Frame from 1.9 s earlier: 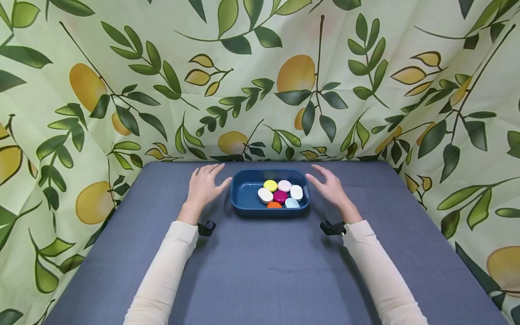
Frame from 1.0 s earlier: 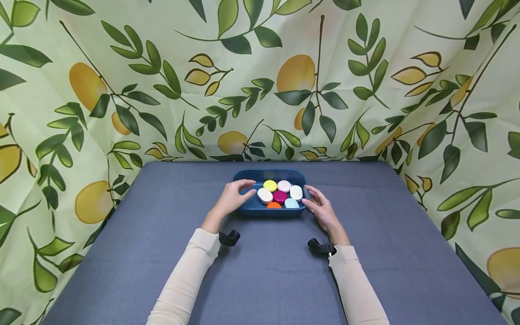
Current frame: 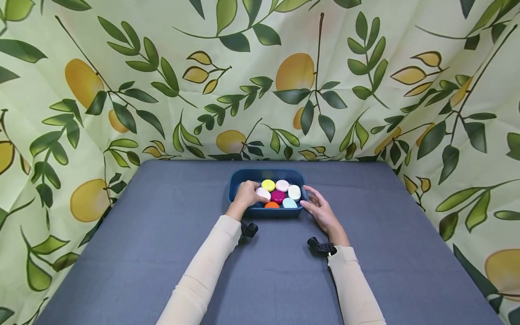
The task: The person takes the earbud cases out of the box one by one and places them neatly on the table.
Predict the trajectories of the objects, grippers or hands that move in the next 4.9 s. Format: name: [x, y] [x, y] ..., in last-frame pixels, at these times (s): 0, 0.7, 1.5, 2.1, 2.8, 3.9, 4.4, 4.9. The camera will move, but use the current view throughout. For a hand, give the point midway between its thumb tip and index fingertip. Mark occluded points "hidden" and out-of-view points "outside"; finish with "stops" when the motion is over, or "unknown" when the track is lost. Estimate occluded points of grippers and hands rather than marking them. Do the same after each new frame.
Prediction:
pinkish-white oval earbud case: [263, 194] [263, 189] [281, 218] [282, 233] [286, 234] stops
left hand: [267, 193] [268, 189] [286, 221] [288, 237] [288, 238] [274, 206] stops

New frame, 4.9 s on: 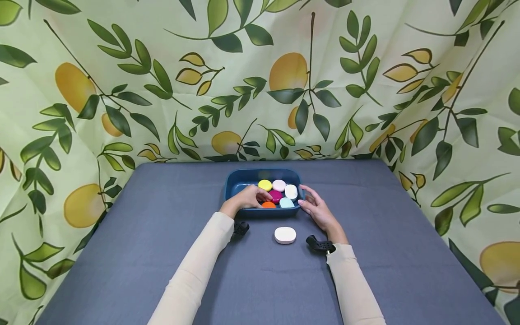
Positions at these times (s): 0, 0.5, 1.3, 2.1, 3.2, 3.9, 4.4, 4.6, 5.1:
orange round earbud case: [268, 205] [267, 205] [266, 204] [261, 201] [264, 236] stops
left hand: [271, 206] [268, 206] [267, 206] [263, 202] [268, 238] [266, 233] [265, 201] [267, 193] [267, 185]

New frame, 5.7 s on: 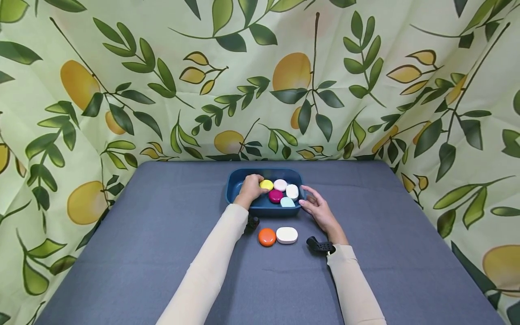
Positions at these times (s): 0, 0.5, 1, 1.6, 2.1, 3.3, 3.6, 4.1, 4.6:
yellow round earbud case: [266, 185] [263, 187] [263, 185] [265, 195] [258, 211] [249, 236] stops
left hand: [269, 186] [266, 187] [267, 185] [267, 197] [259, 213] [251, 240] [251, 238] [257, 218] [270, 200]

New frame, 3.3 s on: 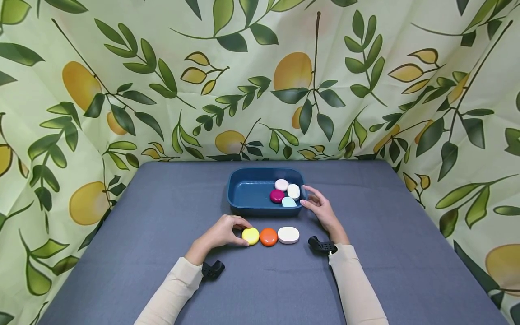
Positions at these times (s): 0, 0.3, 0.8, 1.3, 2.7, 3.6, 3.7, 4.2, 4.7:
magenta round earbud case: [277, 196] [277, 196] [277, 196] [277, 196] [277, 195] [276, 191] [275, 191] [268, 194] [257, 204]
left hand: [252, 240] [253, 238] [258, 218] [271, 200] [282, 196] [280, 191] [279, 192] [271, 196] [261, 205]

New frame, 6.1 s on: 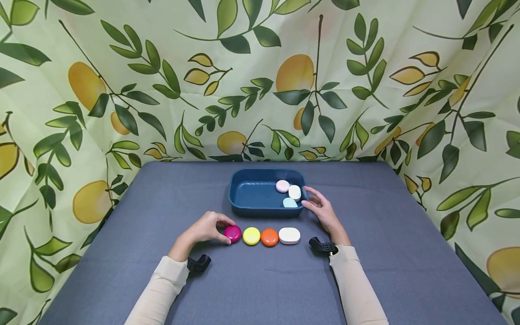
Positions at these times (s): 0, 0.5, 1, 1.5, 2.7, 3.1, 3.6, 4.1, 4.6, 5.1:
left hand: [234, 237] [235, 236] [242, 227] [260, 212] [290, 201] [292, 202] stops

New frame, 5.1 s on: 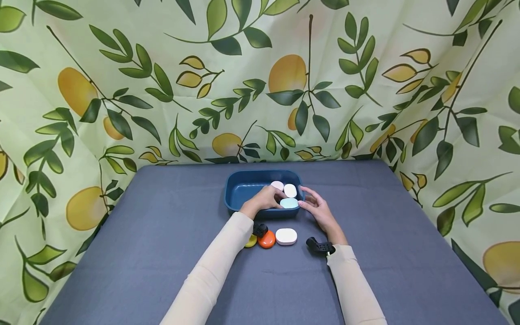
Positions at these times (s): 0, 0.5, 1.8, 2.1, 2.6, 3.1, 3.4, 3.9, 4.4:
pale mint oval earbud case: [288, 203] [285, 200] [277, 220] [279, 235] [285, 253] [288, 256] stops
left hand: [288, 206] [286, 203] [276, 225] [279, 240] [285, 258] [288, 260] [288, 260] [286, 250] [286, 218]

